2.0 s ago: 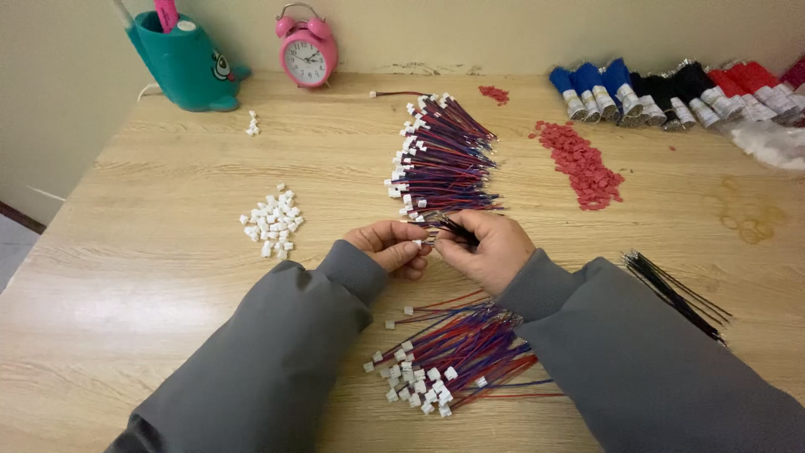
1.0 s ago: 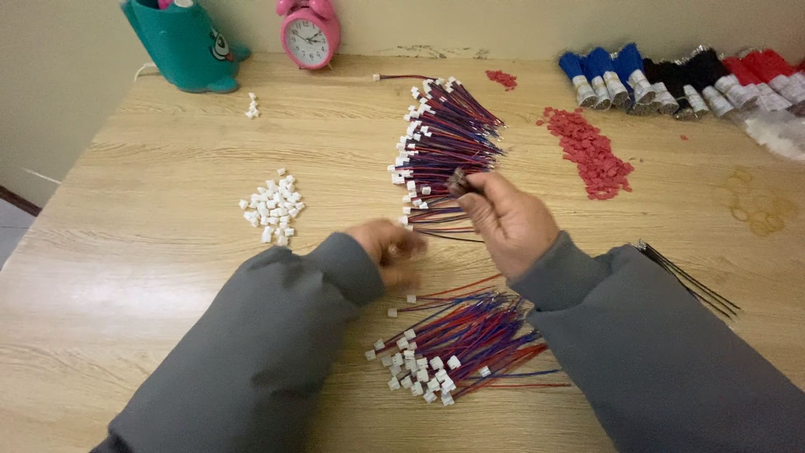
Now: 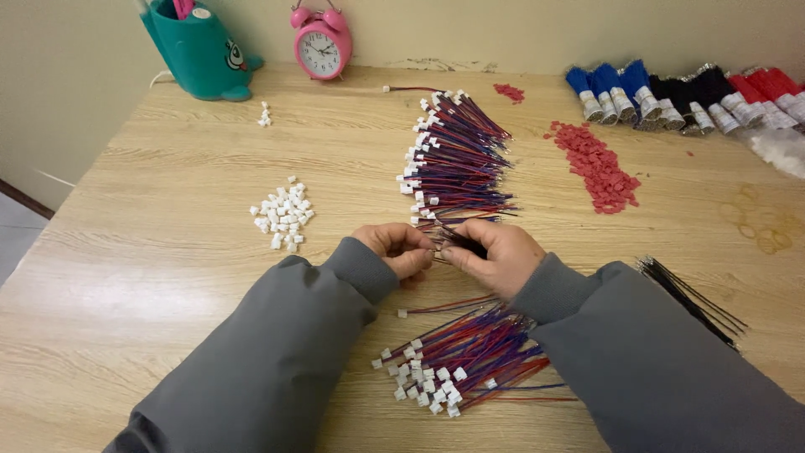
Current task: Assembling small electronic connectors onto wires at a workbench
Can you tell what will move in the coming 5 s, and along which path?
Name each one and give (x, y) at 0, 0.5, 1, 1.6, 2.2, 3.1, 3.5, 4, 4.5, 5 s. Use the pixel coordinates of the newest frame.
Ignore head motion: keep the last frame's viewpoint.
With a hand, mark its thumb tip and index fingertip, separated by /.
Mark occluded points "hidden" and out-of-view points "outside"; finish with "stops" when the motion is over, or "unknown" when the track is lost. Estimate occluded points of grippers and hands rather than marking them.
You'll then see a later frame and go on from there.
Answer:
bunch of black wires: (463, 242) (465, 236) (464, 236) (467, 231) (464, 234) (460, 239) (505, 184) (455, 222) (453, 238) (464, 233)
white connector with red and blue wires: (441, 255) (441, 250) (442, 251) (443, 246) (442, 248) (441, 251) (457, 237) (444, 243) hidden hidden
white connector with red and blue wires: (447, 306) (447, 306) (447, 306) (447, 306) (447, 306) (447, 306) (447, 306) (450, 301) (460, 270) (442, 250)
left hand: (429, 257)/(430, 249) (424, 248)/(430, 241) (427, 253)/(432, 244) (425, 248)/(429, 238) (424, 248)/(428, 240) (431, 250)/(434, 242) (416, 239)/(417, 215) (404, 304)/(403, 289) (434, 254)/(435, 247) (430, 246)/(430, 245)
right hand: (447, 252)/(449, 246) (451, 250)/(450, 245) (450, 251)/(454, 247) (450, 241)/(455, 238) (448, 246)/(455, 244) (450, 250)/(453, 249) (491, 195)/(483, 198) (460, 231)/(455, 238) (449, 247)/(447, 255) (444, 249)/(443, 242)

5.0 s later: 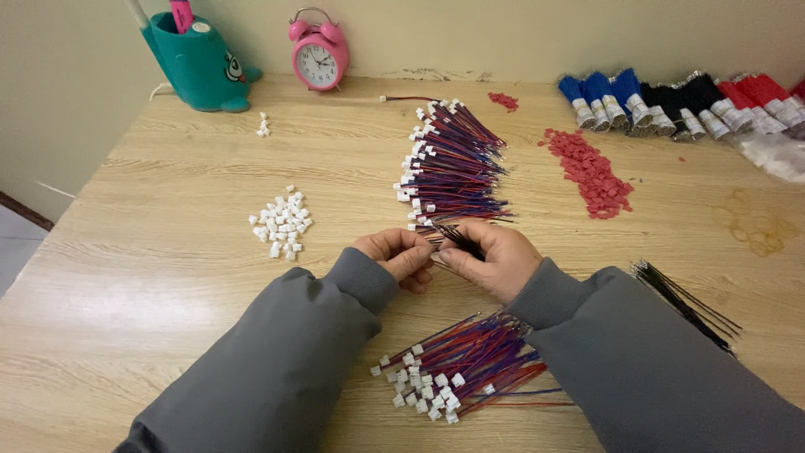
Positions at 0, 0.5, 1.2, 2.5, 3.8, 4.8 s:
bunch of black wires: (460, 239) (463, 239) (462, 243) (431, 255) (499, 228) (504, 235)
white connector with red and blue wires: hidden hidden hidden hidden (530, 411) (508, 379)
left hand: (427, 253)/(427, 252) (419, 250)/(429, 241) (426, 254)/(432, 245) (376, 315)/(380, 287) (508, 390)/(501, 366) (472, 395)/(456, 384)
right hand: (440, 256)/(440, 249) (446, 247)/(443, 246) (442, 248)/(448, 253) (426, 262)/(429, 255) (491, 233)/(486, 236) (489, 241)/(496, 254)

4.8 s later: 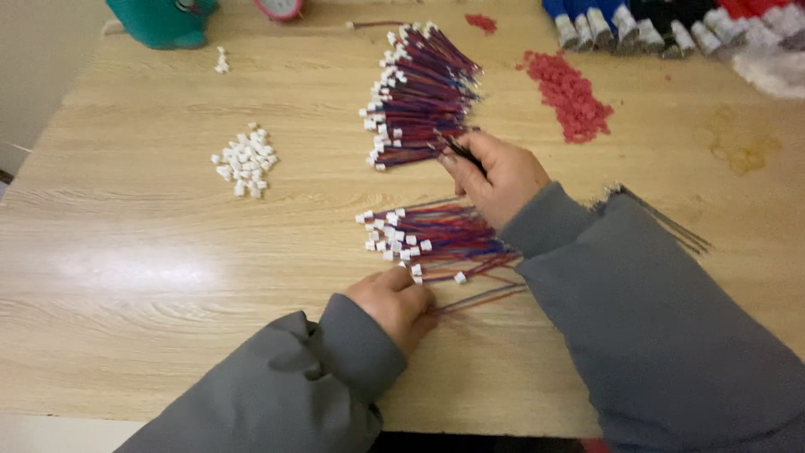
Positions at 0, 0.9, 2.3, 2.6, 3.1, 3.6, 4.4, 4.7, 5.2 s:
bunch of black wires: (463, 152) (464, 107) (420, 132) (420, 130) (454, 75) (518, 5) (472, 85) (472, 90) (485, 90)
white connector with red and blue wires: (475, 301) (467, 297) (467, 297) (467, 297) (467, 297) (467, 297) (467, 332) (447, 320) (418, 152)
left hand: (438, 315)/(423, 306) (385, 134)/(393, 119) (395, 139)/(395, 123) (393, 137)/(392, 116) (386, 138)/(380, 117) (469, 282)/(474, 267) (428, 314)/(413, 308) (419, 314)/(410, 299) (375, 165)/(379, 153)
right hand: (447, 159)/(457, 173) (433, 116)/(437, 113) (413, 134)/(416, 138) (413, 140)/(412, 138) (445, 88)/(455, 96) (511, 20)/(502, 22) (455, 97)/(457, 102) (452, 102)/(456, 117) (449, 102)/(452, 100)

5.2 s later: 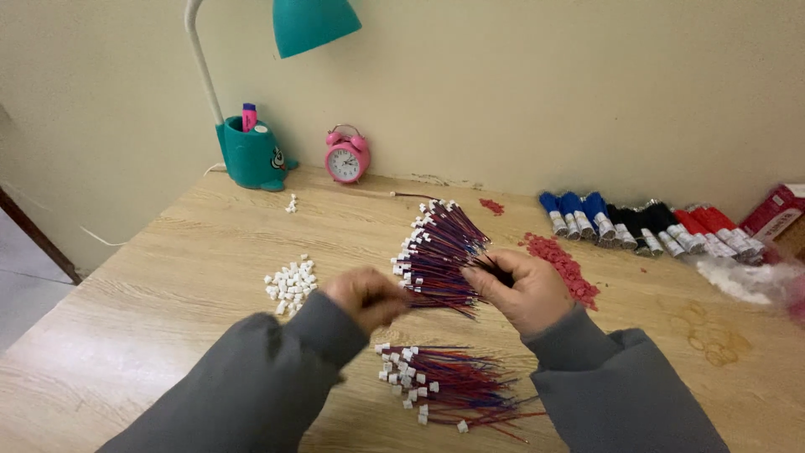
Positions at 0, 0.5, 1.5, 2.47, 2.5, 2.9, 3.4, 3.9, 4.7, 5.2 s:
bunch of black wires: (494, 271) (467, 282) (463, 281) (450, 284) (451, 284) (452, 284) (543, 228) (533, 227) (473, 284) (469, 283)
white connector with red and blue wires: (438, 303) (444, 285) (437, 291) (435, 289) (436, 288) (438, 290) (444, 307) hidden hidden hidden
white connector with red and blue wires: (496, 420) (496, 420) (496, 420) (496, 420) (496, 420) (496, 420) (496, 420) (501, 414) (453, 294) (443, 297)
left hand: (403, 309)/(407, 300) (429, 280)/(429, 278) (422, 288)/(427, 270) (426, 288)/(428, 271) (426, 287)/(427, 270) (429, 290)/(430, 273) (423, 317)/(431, 279) (471, 427)/(455, 416) (438, 290)/(436, 285) (432, 293)/(434, 288)
right hand: (467, 275)/(470, 273) (451, 287)/(451, 283) (448, 287)/(449, 283) (443, 289)/(446, 284) (443, 288)/(446, 283) (443, 291)/(445, 285) (531, 241)/(525, 219) (528, 235)/(519, 239) (454, 286)/(455, 289) (445, 290)/(449, 288)

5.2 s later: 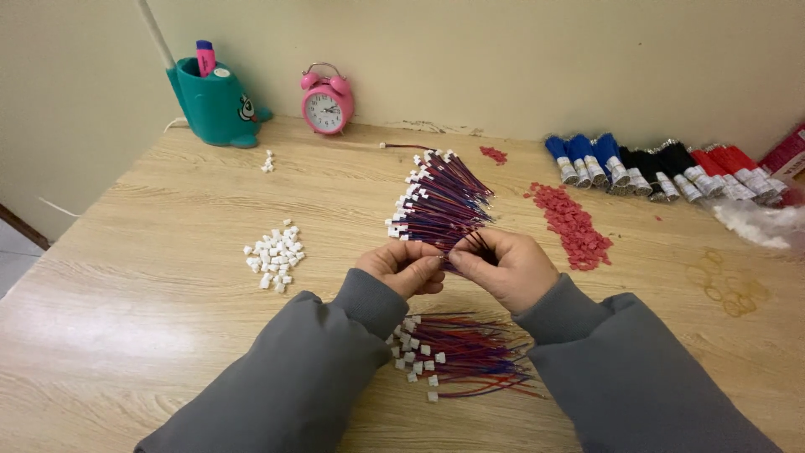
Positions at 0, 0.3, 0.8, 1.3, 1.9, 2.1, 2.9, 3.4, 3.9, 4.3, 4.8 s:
bunch of black wires: (479, 248) (479, 248) (475, 249) (467, 256) (565, 179) (542, 187) (483, 244) (471, 255) (475, 246) (478, 244) (471, 248)
white connector with red and blue wires: hidden hidden hidden hidden hidden (463, 353) (452, 259) (448, 263) (448, 261) stops
left hand: (436, 259)/(437, 253) (429, 259)/(430, 246) (429, 263)/(430, 246) (436, 264)/(433, 246) (446, 350)/(448, 333) (448, 364)/(447, 345) (431, 254)/(435, 245) (437, 255)/(439, 251) (436, 257)/(438, 252) (427, 253)/(434, 246) (430, 261)/(437, 254)
right hand: (452, 257)/(456, 254) (454, 256)/(455, 251) (458, 259)/(457, 255) (449, 262)/(452, 253) (551, 187)/(541, 195) (531, 197)/(518, 199) (470, 253)/(469, 249) (458, 261)/(459, 262) (456, 251)/(455, 251) (462, 257)/(460, 252) (459, 259)/(461, 254)

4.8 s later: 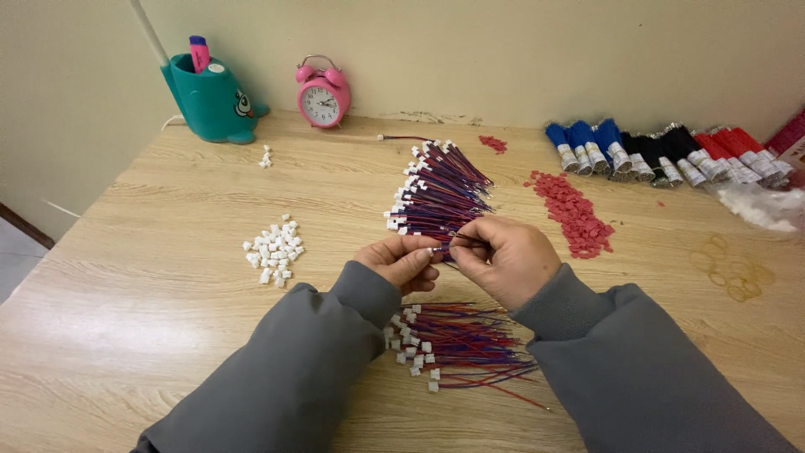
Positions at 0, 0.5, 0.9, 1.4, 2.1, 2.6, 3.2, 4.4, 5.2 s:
bunch of black wires: (469, 239) (469, 239) (469, 240) (467, 244) (488, 214) (507, 186) (456, 243) (467, 242) hidden
white connector with red and blue wires: hidden hidden hidden hidden hidden (488, 390) (458, 269) (438, 255) (447, 250)
left hand: (428, 253)/(435, 246) (426, 251)/(435, 245) (427, 251)/(437, 244) (429, 254)/(437, 246) (418, 267)/(424, 216) (446, 389)/(441, 381) (421, 251)/(424, 242) (419, 251)/(430, 244) (431, 246)/(434, 237)
right hand: (457, 251)/(459, 245) (455, 251)/(457, 246) (456, 251)/(459, 249) (453, 255)/(455, 252) (535, 197)/(526, 159) (505, 206)/(500, 201) (460, 244)/(456, 255) (453, 254)/(452, 250) (457, 240)/(460, 238)

